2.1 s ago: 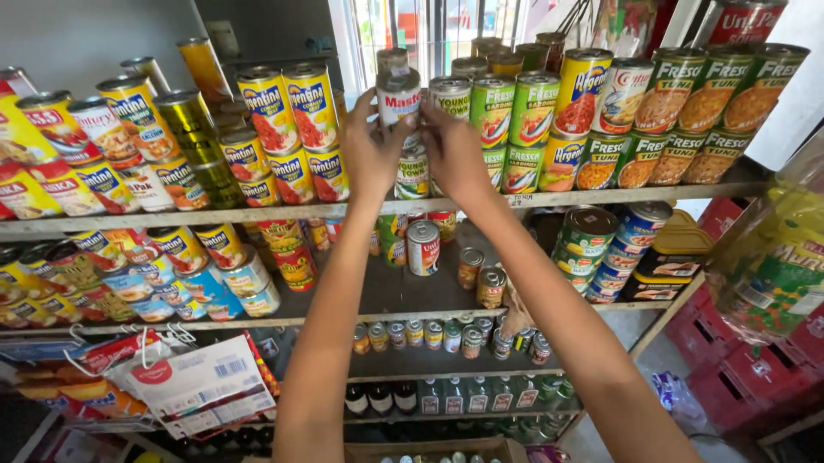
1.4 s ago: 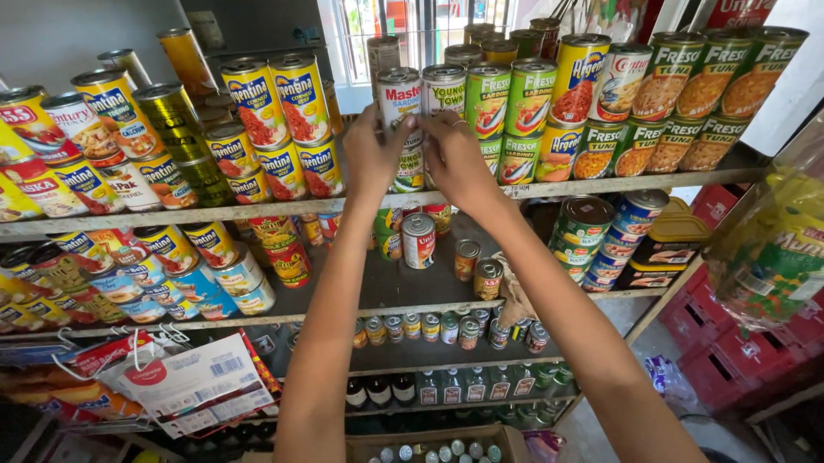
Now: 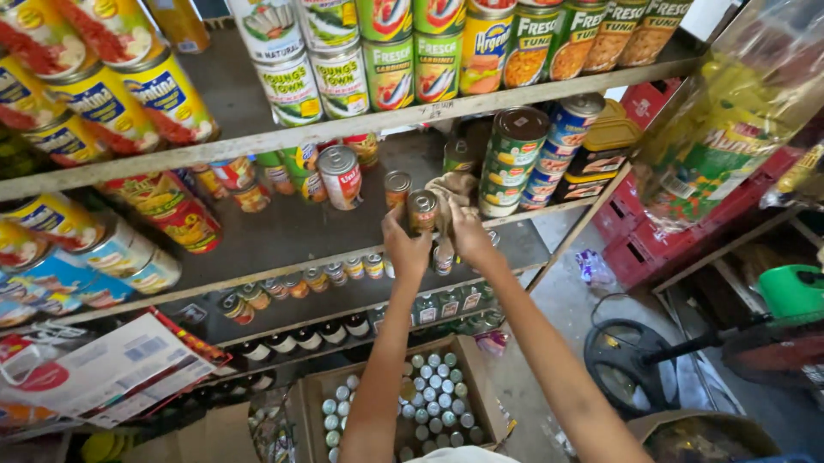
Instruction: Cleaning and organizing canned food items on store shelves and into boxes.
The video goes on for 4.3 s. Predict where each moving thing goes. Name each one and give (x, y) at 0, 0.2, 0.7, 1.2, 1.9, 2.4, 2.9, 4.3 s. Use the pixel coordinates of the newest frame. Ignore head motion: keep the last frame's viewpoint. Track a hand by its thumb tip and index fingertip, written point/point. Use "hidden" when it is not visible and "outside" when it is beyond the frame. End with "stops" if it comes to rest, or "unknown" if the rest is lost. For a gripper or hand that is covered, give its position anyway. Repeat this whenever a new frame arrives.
small yellow 555 can: (422, 212) (422, 207) hidden hidden (387, 297) (381, 315) (388, 313) (355, 303)
beige cleaning cloth: (449, 197) (454, 201) (451, 266) (438, 298) (414, 333) (430, 322) (449, 324) (353, 224)
left hand: (424, 224)/(402, 206) (441, 216)/(404, 199) (449, 266)/(434, 242) (440, 322)/(416, 285) (369, 302)/(389, 295) (361, 307)/(376, 300) (370, 308)/(379, 299) (330, 300)/(356, 291)
right hand: (459, 224)/(458, 195) (456, 233)/(465, 210) (453, 279)/(462, 237) (439, 313)/(444, 248) (424, 359)/(401, 341) (425, 345)/(411, 332) (447, 347)/(438, 328) (347, 244)/(350, 215)

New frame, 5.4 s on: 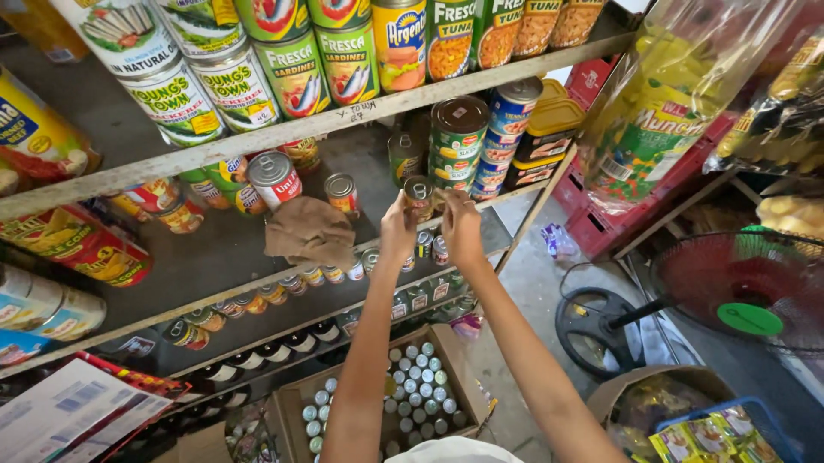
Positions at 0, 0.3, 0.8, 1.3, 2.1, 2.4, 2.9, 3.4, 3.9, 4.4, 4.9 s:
small orange-red Lucky 7 can: (341, 194) (341, 194) (348, 197) (299, 295) (347, 321) (366, 331) (355, 321) (344, 312) (338, 319) (331, 327) (325, 334)
beige cleaning cloth: (309, 233) (309, 233) (309, 233) (291, 238) (367, 317) (388, 303) (352, 351) (368, 347) (337, 340) (355, 332) (360, 321)
left hand: (416, 207)/(411, 188) (415, 214)/(402, 189) (338, 239)/(323, 228) (318, 300)/(286, 286) (366, 324)/(341, 299) (380, 337)/(355, 311) (335, 304)/(349, 295) (329, 316)/(364, 307) (356, 310)/(366, 305) (310, 316)/(339, 302) (303, 316)/(326, 305)
right hand: (447, 209)/(437, 187) (436, 212)/(429, 196) (336, 207)/(344, 174) (282, 251)/(282, 213) (362, 332)/(361, 289) (372, 314)/(392, 283) (372, 362)/(354, 328) (372, 364)/(367, 317) (338, 372)/(317, 346) (354, 344)/(340, 333) (346, 331)/(353, 298)

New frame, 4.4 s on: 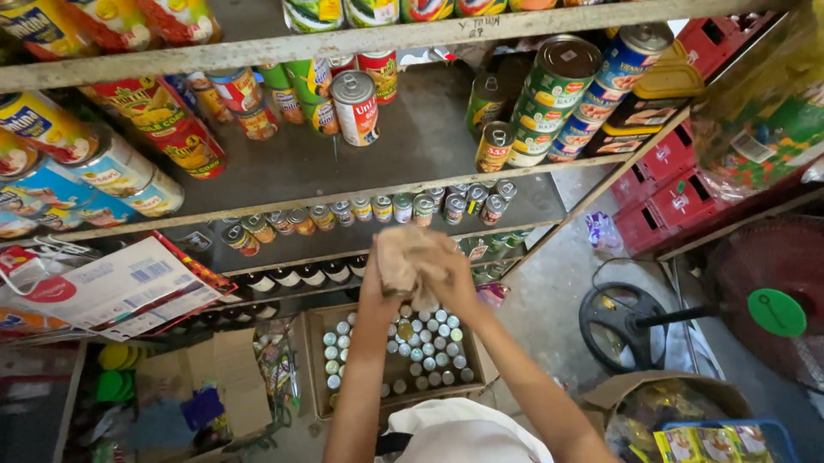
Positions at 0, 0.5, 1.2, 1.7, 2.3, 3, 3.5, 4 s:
small orange-red Lucky 7 can: (388, 254) (381, 259) (389, 195) (528, 89) (528, 93) (531, 97) (529, 101) (523, 96)
beige cleaning cloth: (411, 262) (418, 253) (336, 156) stops
left hand: (371, 238)/(400, 231) (363, 236)/(385, 231) (381, 201)/(377, 183) (521, 116)/(500, 72) (510, 133)/(502, 94) (508, 139)/(496, 105) (509, 139)/(495, 109) (467, 156)/(453, 132)
right hand: (416, 270)/(407, 257) (412, 257)/(425, 226) (408, 206)/(398, 174) (539, 123)/(550, 93) (538, 145)/(537, 111) (531, 149)/(535, 118) (529, 153)/(534, 119) (492, 167)/(490, 146)

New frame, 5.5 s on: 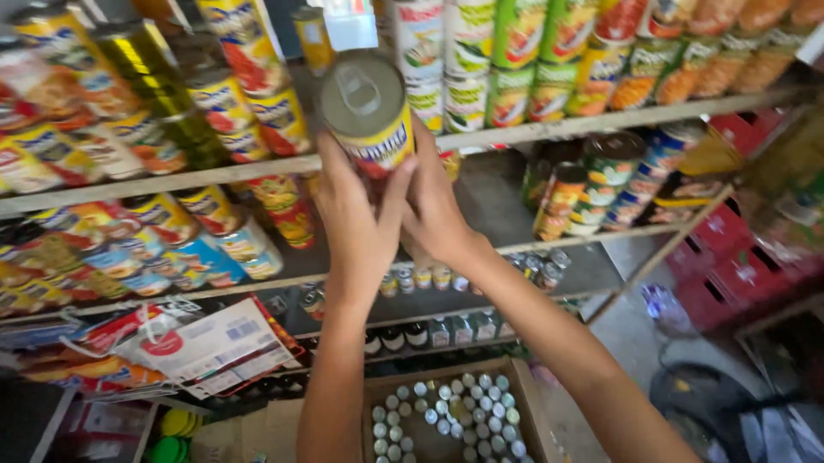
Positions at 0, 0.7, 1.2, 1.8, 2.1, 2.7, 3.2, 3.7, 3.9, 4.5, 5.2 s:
beige cleaning cloth: (397, 233) (397, 233) (397, 233) (340, 237) (371, 243) (451, 330) (470, 343) (530, 337) (481, 326) (510, 318) (500, 345)
yellow Argentina corned beef can: (368, 116) (435, 208) (403, 225) (358, 297) (377, 297) (456, 337) (457, 334) stops
yellow Argentina corned beef can: (382, 188) (478, 214) (456, 222) stops
left hand: (411, 159)/(346, 121) (454, 214)/(429, 202) (423, 237)/(406, 224) (377, 303)/(354, 292) (399, 305)/(378, 294) (472, 328)/(472, 298) (497, 349)/(491, 309) (442, 317)/(456, 315) (450, 313)/(465, 310) (449, 311)/(460, 304) (438, 314)/(462, 308)
right hand: (385, 172)/(412, 107) (469, 222)/(484, 195) (445, 226)/(461, 199) (349, 248)/(334, 223) (383, 256)/(371, 244) (482, 332)/(464, 298) (484, 350)/(475, 316) (533, 347)/(531, 300) (480, 372)/(476, 310) (503, 328)/(521, 304) (494, 336)/(497, 314)

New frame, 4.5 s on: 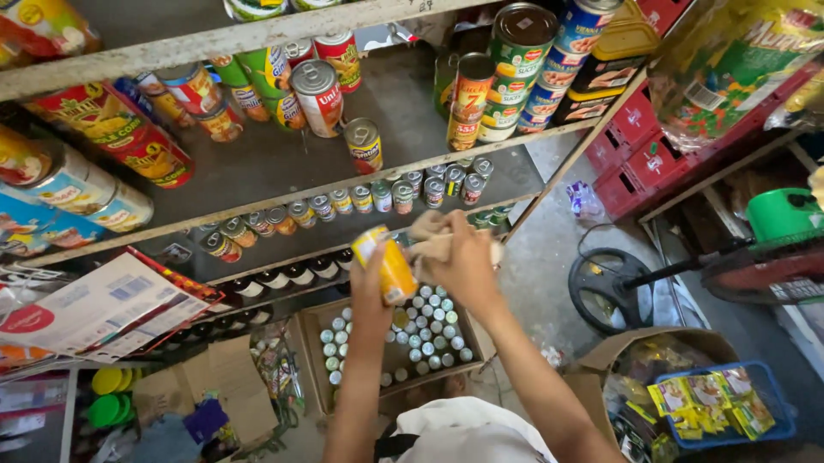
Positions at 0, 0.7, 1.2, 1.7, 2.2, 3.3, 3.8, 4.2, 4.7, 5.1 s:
beige cleaning cloth: (438, 242) (429, 275) (405, 269) (426, 268) (442, 233) (459, 235) (468, 259) (504, 258) (498, 179) (496, 176)
yellow Argentina corned beef can: (385, 265) (388, 263) (372, 251) (376, 258) (415, 275) (419, 261) (393, 235) (413, 154) (428, 117) (434, 114)
left hand: (369, 245)/(381, 234) (359, 248)/(386, 238) (352, 235)/(378, 231) (353, 242)/(376, 237) (388, 240)/(410, 228) (395, 232)/(412, 228) (363, 218)/(381, 209) (429, 162)/(399, 136) (440, 124)/(413, 96) (443, 124)/(420, 92)
right hand: (428, 255)/(446, 227) (421, 263)/(423, 240) (418, 295)/(397, 276) (426, 289)/(407, 273) (417, 262)/(410, 250) (428, 244)/(430, 226) (450, 261)/(447, 250) (441, 222)/(439, 168) (432, 178)/(443, 129) (435, 181)/(450, 130)

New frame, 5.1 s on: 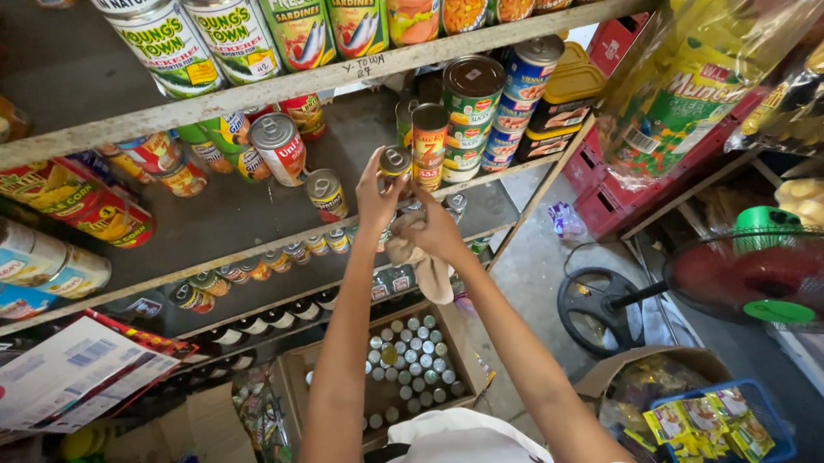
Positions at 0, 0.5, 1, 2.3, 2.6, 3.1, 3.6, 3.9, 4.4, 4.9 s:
beige cleaning cloth: (422, 260) (417, 261) (373, 246) (389, 321) (391, 320) (374, 326) (390, 319) (414, 319) (369, 292) (375, 287)
yellow Argentina corned beef can: (326, 195) (326, 195) (324, 206) (353, 326) (357, 321) (360, 309) (362, 300) (355, 318) (357, 316) (358, 307)
left hand: (407, 176)/(382, 147) (391, 203)/(372, 186) (344, 209)/(314, 187) (385, 325)/(355, 302) (389, 321)/(352, 299) (342, 293)/(378, 285) (345, 300)/(377, 287) (332, 306)/(350, 287) (320, 303)/(352, 283) (340, 308)/(357, 291)
right hand: (401, 232)/(413, 181) (399, 229)/(401, 202) (380, 214)/(390, 199) (375, 343)/(391, 333) (379, 339)/(391, 328) (373, 368)/(361, 326) (377, 342)/(390, 304) (410, 320)/(414, 289) (362, 301)/(361, 267) (365, 290)/(373, 257)

